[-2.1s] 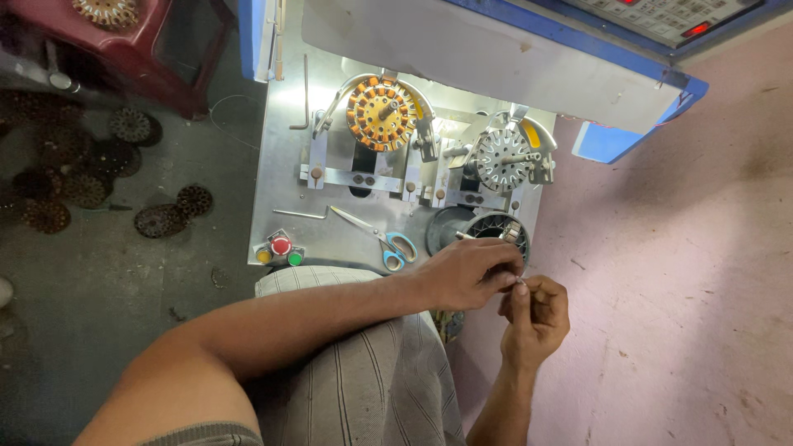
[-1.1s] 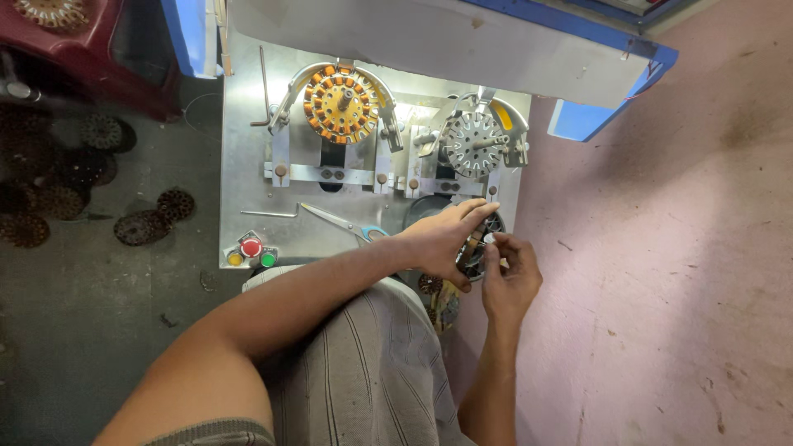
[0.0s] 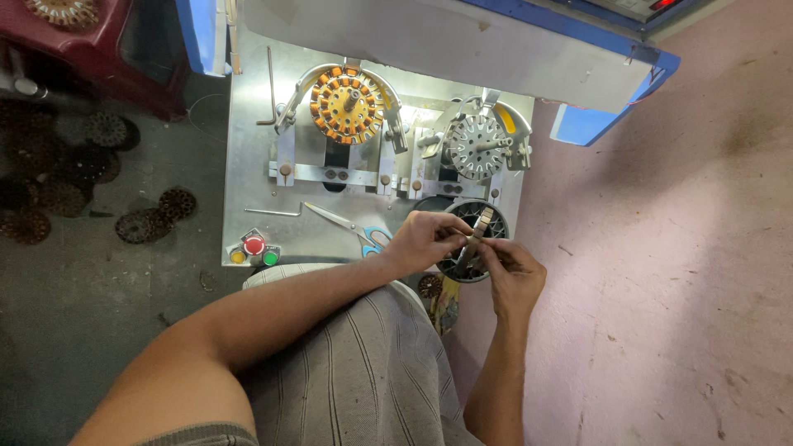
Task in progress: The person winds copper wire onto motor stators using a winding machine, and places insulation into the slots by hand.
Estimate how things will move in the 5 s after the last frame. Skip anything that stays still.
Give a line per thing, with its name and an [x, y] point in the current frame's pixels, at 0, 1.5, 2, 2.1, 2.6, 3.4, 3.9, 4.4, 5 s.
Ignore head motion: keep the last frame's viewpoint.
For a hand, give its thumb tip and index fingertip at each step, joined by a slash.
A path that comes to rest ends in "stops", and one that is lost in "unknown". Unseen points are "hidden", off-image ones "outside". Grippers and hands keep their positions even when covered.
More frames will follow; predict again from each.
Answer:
brown unwound stator core: [475, 239] [472, 212] [472, 212] [472, 212] [472, 212] [472, 212] [462, 237] [464, 231] [458, 223]
metal stator shaft: [475, 239] [433, 220] [433, 220] [433, 220] [433, 220] hidden hidden [462, 233] [459, 233]
small white insulation piece: hidden hidden [502, 281] [500, 286] [501, 259] [485, 247] [476, 224] [476, 235] hidden
left hand: [463, 241]/[470, 233] [501, 296]/[513, 289] [501, 279]/[510, 272] [497, 288]/[507, 279] [501, 254]/[499, 244] [481, 259]/[474, 249] [453, 284]/[484, 200] [464, 266]/[480, 205] [454, 225]/[455, 216]
right hand: [484, 247]/[485, 240] [565, 266]/[520, 237] [538, 256]/[505, 253] [529, 255]/[504, 253] [510, 262]/[509, 254] [487, 253]/[493, 243] [479, 233]/[485, 226] stops

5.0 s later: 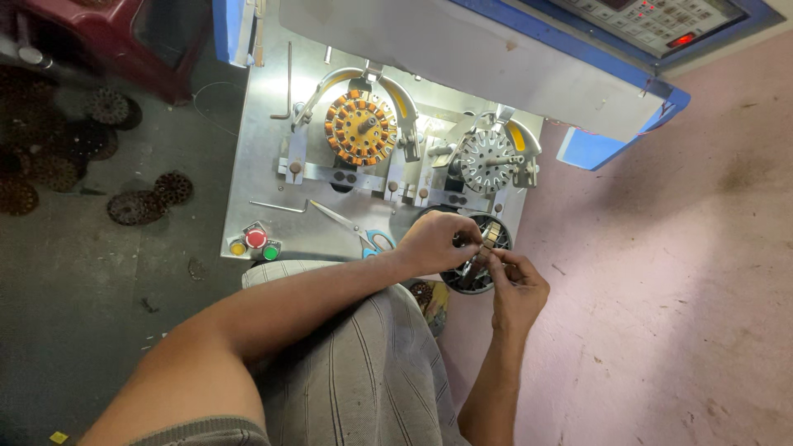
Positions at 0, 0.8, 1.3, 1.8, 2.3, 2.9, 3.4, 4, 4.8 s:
brown unwound stator core: [484, 248] [478, 253] [478, 253] [478, 253] [478, 253] [478, 253] [484, 260] [493, 272] [489, 262]
small white insulation piece: hidden hidden [512, 295] [510, 279] [509, 262] [491, 259] [500, 257] hidden hidden
left hand: [471, 243]/[472, 233] [393, 148]/[322, 96] [393, 167]/[359, 145] [487, 281]/[493, 274] [505, 260]/[502, 250] [485, 265]/[478, 256] [470, 302]/[508, 215] [472, 306]/[503, 243] [475, 253]/[477, 246]
right hand: [491, 257]/[496, 248] [506, 266]/[513, 259] [561, 275]/[532, 241] [548, 271]/[531, 224] [510, 267]/[514, 262] [493, 264]/[499, 252] [500, 264]/[507, 255] [493, 264]/[496, 256] [493, 260]/[497, 252]

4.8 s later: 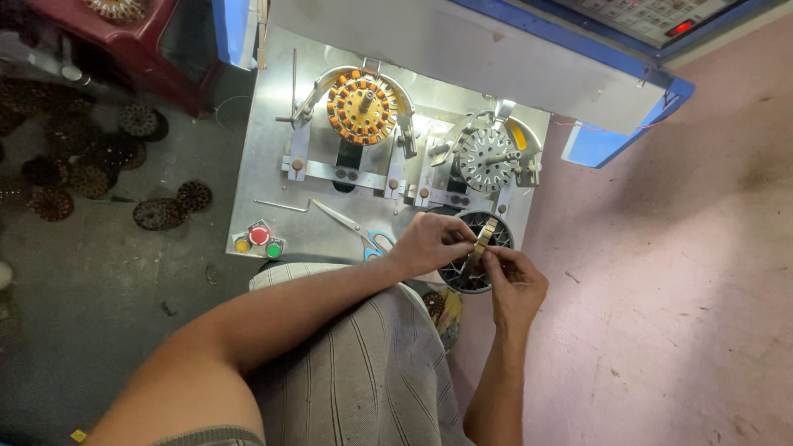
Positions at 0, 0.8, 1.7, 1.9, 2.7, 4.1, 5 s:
brown unwound stator core: [480, 248] hidden hidden hidden hidden [326, 153] [403, 213]
metal stator shaft: hidden hidden hidden hidden hidden [318, 150] [416, 207]
small white insulation piece: hidden hidden hidden hidden hidden [310, 206] [425, 216]
left hand: [470, 246]/[472, 239] [356, 236]/[354, 232] [54, 189]/[55, 176] [16, 192]/[15, 185] outside [292, 208]/[298, 198] [412, 229]/[427, 199]
right hand: [488, 254]/[492, 246] [396, 211]/[402, 203] outside outside outside [318, 211]/[320, 206] [427, 221]/[431, 213]

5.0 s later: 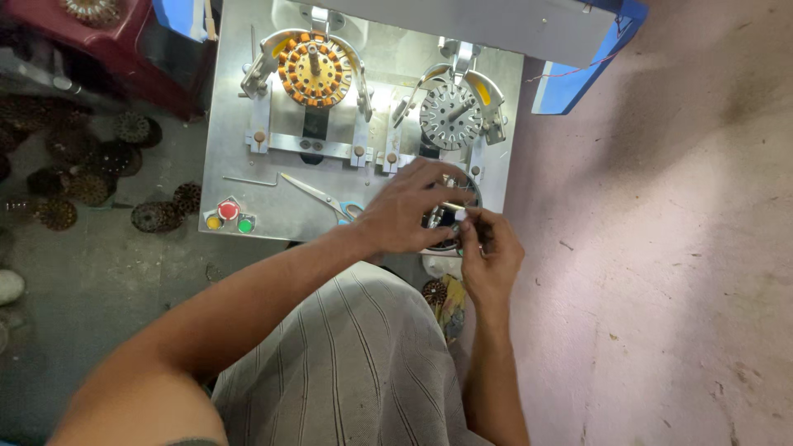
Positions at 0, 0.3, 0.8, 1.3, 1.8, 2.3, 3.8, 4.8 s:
brown unwound stator core: [436, 216] [434, 207] [420, 215] [415, 207] [414, 205] [414, 206] [451, 206] [219, 203]
metal stator shaft: [451, 207] hidden hidden hidden hidden hidden [438, 204] [231, 180]
small white insulation piece: [461, 216] [448, 195] hidden hidden hidden hidden hidden hidden
left hand: [447, 234]/[463, 197] [424, 252]/[456, 176] [424, 258]/[443, 178] [419, 258]/[435, 170] [418, 254]/[434, 165] [417, 256]/[434, 165] [423, 207]/[440, 171] [196, 161]/[205, 148]
right hand: [464, 222]/[467, 212] [452, 201]/[457, 193] [440, 209]/[443, 199] [440, 212]/[443, 203] [438, 206]/[439, 199] [443, 216]/[438, 203] [439, 238]/[473, 166] [241, 237]/[225, 133]

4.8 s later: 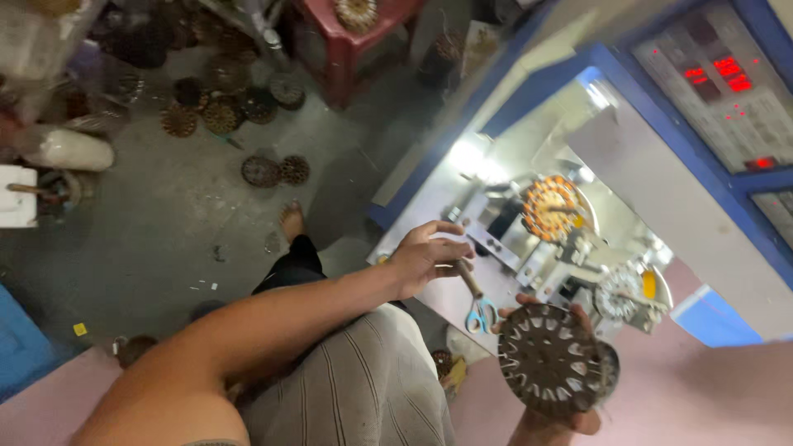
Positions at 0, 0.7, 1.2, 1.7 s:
brown unwound stator core: [549, 359] [404, 107] [404, 84] [414, 59]
metal stator shaft: [467, 276] [335, 219] [310, 182] [316, 173]
left hand: [465, 252]/[461, 236] [350, 181]/[346, 190] [314, 138]/[314, 141] [313, 131]/[312, 134]
right hand: [575, 415]/[573, 304] [383, 105]/[416, 89] [388, 82]/[441, 69] [388, 60]/[446, 47]

